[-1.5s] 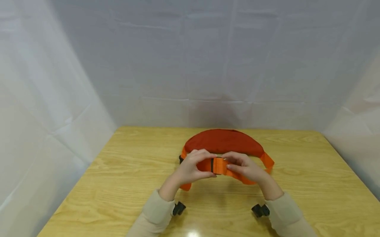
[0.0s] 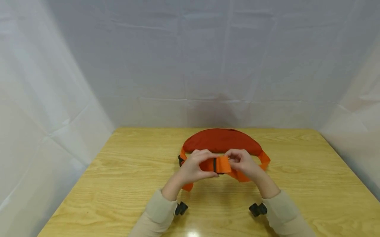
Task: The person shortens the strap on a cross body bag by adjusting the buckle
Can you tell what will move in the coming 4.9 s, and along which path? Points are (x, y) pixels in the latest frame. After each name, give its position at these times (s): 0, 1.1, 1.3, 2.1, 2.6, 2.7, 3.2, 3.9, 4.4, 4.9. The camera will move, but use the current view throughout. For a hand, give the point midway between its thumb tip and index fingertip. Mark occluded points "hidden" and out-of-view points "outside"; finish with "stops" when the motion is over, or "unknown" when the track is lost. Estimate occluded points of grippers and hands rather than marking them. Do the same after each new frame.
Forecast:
left hand: (214, 166) (214, 166) (214, 166) (213, 163) (213, 164) (213, 164) (210, 163) (210, 162) (205, 157) (203, 159)

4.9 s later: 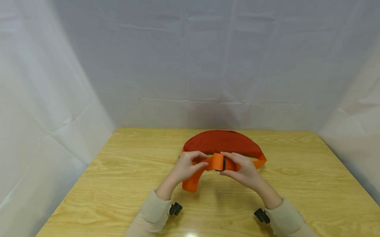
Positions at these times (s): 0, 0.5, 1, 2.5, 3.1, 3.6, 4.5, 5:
left hand: (203, 160) (200, 159) (194, 160) (177, 156) (172, 156) (167, 155) (162, 155) (170, 162)

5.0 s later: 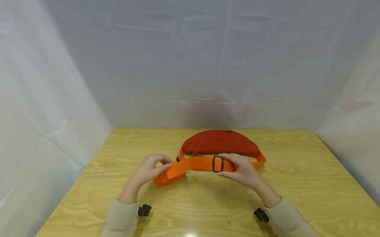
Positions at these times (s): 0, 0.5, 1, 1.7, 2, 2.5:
left hand: (168, 163) (174, 164) (184, 156) (203, 158) (207, 159) (209, 165)

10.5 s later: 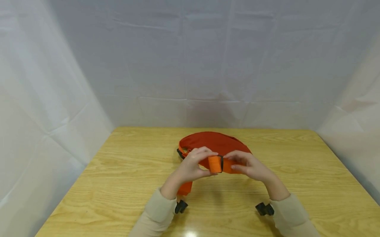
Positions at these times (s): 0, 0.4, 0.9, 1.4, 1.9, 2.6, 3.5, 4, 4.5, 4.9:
left hand: (212, 164) (212, 164) (213, 165) (213, 164) (212, 165) (203, 159) (199, 158) (193, 158) (181, 155) (173, 153)

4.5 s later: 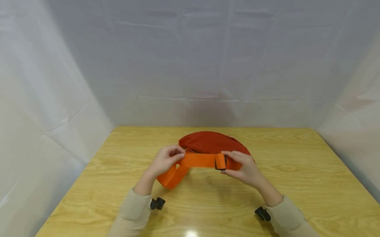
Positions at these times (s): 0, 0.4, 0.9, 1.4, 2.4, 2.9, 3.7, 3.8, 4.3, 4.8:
left hand: (181, 154) (172, 153) (167, 152) (163, 151) (178, 155) (192, 155) (209, 161) stops

